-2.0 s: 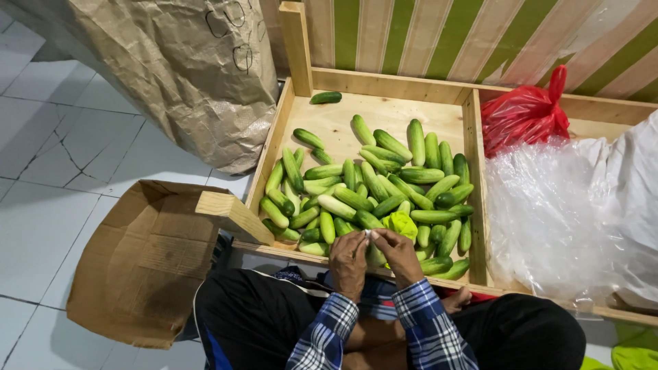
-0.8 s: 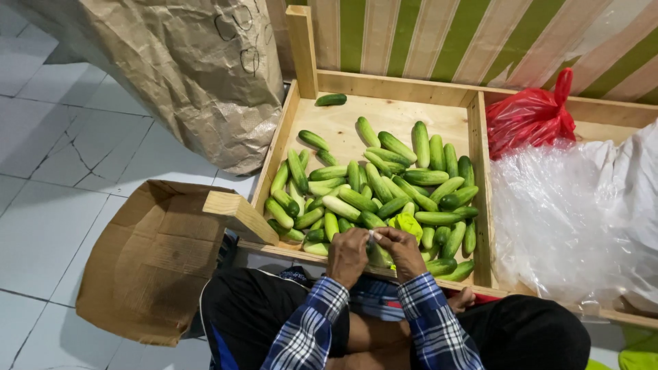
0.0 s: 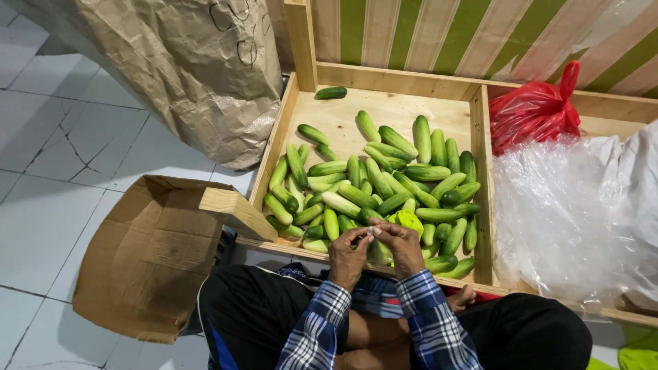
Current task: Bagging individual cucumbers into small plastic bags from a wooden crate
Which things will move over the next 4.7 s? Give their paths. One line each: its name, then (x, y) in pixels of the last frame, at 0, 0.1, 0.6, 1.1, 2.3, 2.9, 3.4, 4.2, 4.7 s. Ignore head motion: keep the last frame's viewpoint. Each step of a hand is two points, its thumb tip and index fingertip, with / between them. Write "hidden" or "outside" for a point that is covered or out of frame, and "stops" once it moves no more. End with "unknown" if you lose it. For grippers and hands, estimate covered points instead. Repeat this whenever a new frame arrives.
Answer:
cucumber in small clear plastic bag: (378, 252) (378, 253) (378, 249) (355, 246) (162, 279) (150, 279) (147, 278) (164, 292) (133, 308)
left hand: (373, 234)/(371, 226) (372, 235)/(370, 229) (366, 234)/(366, 231) (334, 234)/(334, 233) (114, 275)/(121, 281) (129, 280)/(123, 279) (131, 278)/(127, 284) (121, 279)/(120, 280) (83, 285)/(73, 272)
right hand: (369, 230)/(369, 227) (369, 229)/(369, 228) (377, 230)/(374, 227) (365, 256)/(367, 231) (197, 272)/(194, 271) (161, 295)/(162, 274) (165, 285)/(164, 277) (219, 280)/(206, 282) (151, 310)/(155, 297)

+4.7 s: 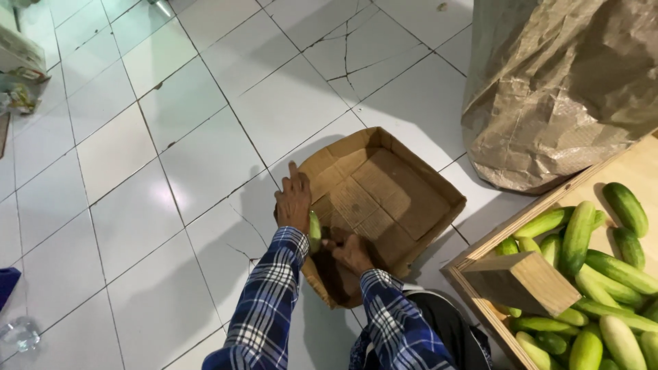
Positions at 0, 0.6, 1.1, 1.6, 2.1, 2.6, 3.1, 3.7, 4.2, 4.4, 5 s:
left hand: (301, 191)/(301, 175) (303, 212)/(303, 208) (305, 215)/(303, 204) (305, 218)/(305, 207) (291, 224)/(300, 205) (320, 250)/(317, 226) (357, 254)/(360, 242) outside outside outside outside
right hand: (323, 242)/(328, 229) (322, 263)/(309, 231) (332, 265)/(320, 233) (329, 277)/(307, 253) (334, 264)/(331, 247) (342, 281)/(343, 265) (366, 304)/(368, 289) outside outside outside outside

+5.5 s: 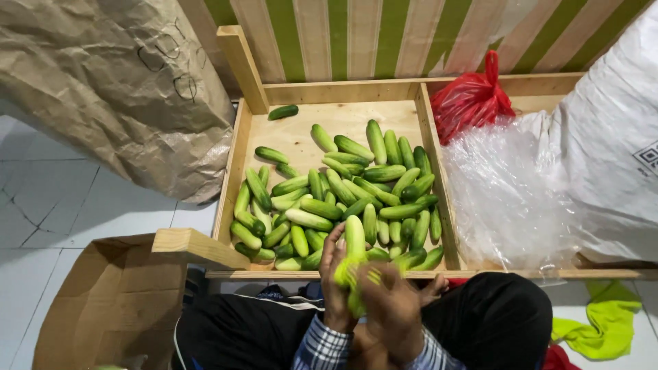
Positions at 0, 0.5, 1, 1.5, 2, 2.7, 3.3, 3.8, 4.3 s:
neon yellow-green cloth: (355, 282) (350, 303) (359, 299) (383, 271) (397, 252) (372, 286) (353, 282) (368, 306) (368, 306)
light green cucumber: (355, 247) (356, 255) (356, 260) (370, 287) (383, 289) (367, 275) (332, 277) (331, 279) (326, 277)
left hand: (343, 249)/(348, 229) (349, 248)/(351, 232) (340, 255)/(357, 244) (360, 258)/(370, 250) (375, 256)/(379, 254) (360, 257)/(366, 248) (318, 255)/(332, 250) (317, 257)/(334, 253) (313, 258)/(330, 254)
right hand: (376, 273)/(367, 253) (361, 306)/(357, 285) (369, 293)/(368, 279) (388, 271)/(389, 253) (405, 246)/(405, 230) (387, 283)/(380, 267) (353, 307)/(356, 289) (416, 251)/(414, 244) (516, 176)/(515, 174)

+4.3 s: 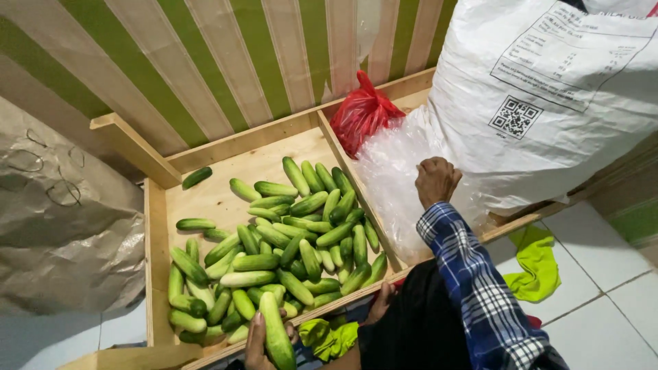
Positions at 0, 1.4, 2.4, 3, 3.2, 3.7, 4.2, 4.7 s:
light green cucumber: (277, 331) (300, 291) (327, 254) (337, 252) (324, 261) (323, 254) (306, 274) (313, 269)
small clear plastic bag: hidden (266, 254) (281, 277) (294, 273) (289, 275) (292, 287) (290, 283) (308, 277)
left hand: (256, 317)/(275, 305) (277, 281)/(281, 253) (308, 279)/(294, 282) (281, 281)/(280, 278) (274, 285)/(276, 282) (274, 275)/(275, 273) (275, 267)/(274, 264) (289, 260)/(291, 260)
right hand: (419, 169)/(418, 167) (297, 292)/(296, 294) (304, 264)/(309, 251) (306, 264)/(317, 252) (296, 274)/(307, 264) (304, 264)/(306, 248) (312, 292)/(292, 255) (330, 279)/(315, 259)

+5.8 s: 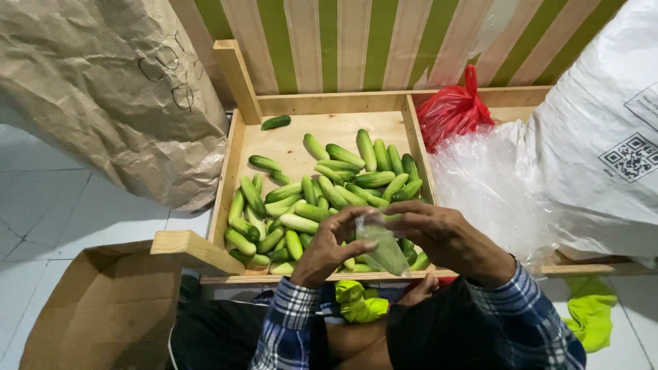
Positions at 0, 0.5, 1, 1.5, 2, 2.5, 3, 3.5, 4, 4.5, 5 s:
light green cucumber: (385, 250) (371, 246) (377, 246) (371, 240) (369, 244) (367, 246) (364, 247) (367, 238) (365, 251) (372, 255) (371, 255)
small clear plastic bag: (381, 245) (371, 241) (376, 243) (369, 236) (369, 241) (367, 243) (365, 244) (367, 234) (365, 245) (372, 249) (370, 215)
left hand: (378, 247)/(375, 207) (369, 225)/(366, 221) (357, 233)/(360, 230) (359, 237)/(355, 203) (360, 233)/(361, 224) (359, 230)/(359, 225) (359, 229)/(360, 226) (358, 219)/(362, 223) (359, 217)/(360, 219) (371, 223)/(372, 222) (368, 219)/(376, 214)
right hand: (398, 230)/(391, 236) (392, 227)/(388, 218) (392, 226)/(384, 217) (395, 223)/(376, 214) (390, 231)/(376, 214) (383, 229)/(370, 221) (379, 227)/(373, 220) (375, 217)/(382, 216) (378, 227)/(373, 216) (380, 224)/(382, 216) (375, 234)/(375, 214)

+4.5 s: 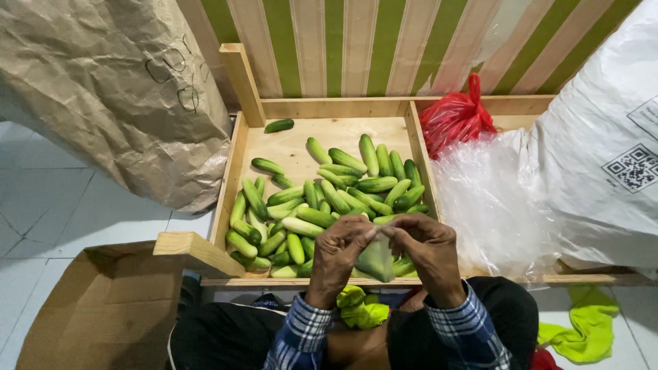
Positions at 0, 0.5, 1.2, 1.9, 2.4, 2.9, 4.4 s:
light green cucumber: (375, 262) (374, 262) (372, 261) (375, 258) (367, 278) (359, 269) (361, 259)
small clear plastic bag: (375, 256) (375, 221) (372, 248) (376, 253) (368, 273) (362, 264) (361, 257)
left hand: (375, 229)/(377, 228) (373, 226)/(380, 221) (374, 233)/(373, 225) (381, 236)/(383, 223) (381, 249)/(381, 232) (377, 241)/(383, 233) (381, 226)/(382, 222)
right hand: (384, 231)/(386, 223) (379, 241)/(379, 220) (386, 243)/(379, 223) (388, 239)/(386, 230) (385, 252)/(382, 228) (383, 251)/(378, 240) (377, 227)/(379, 219)

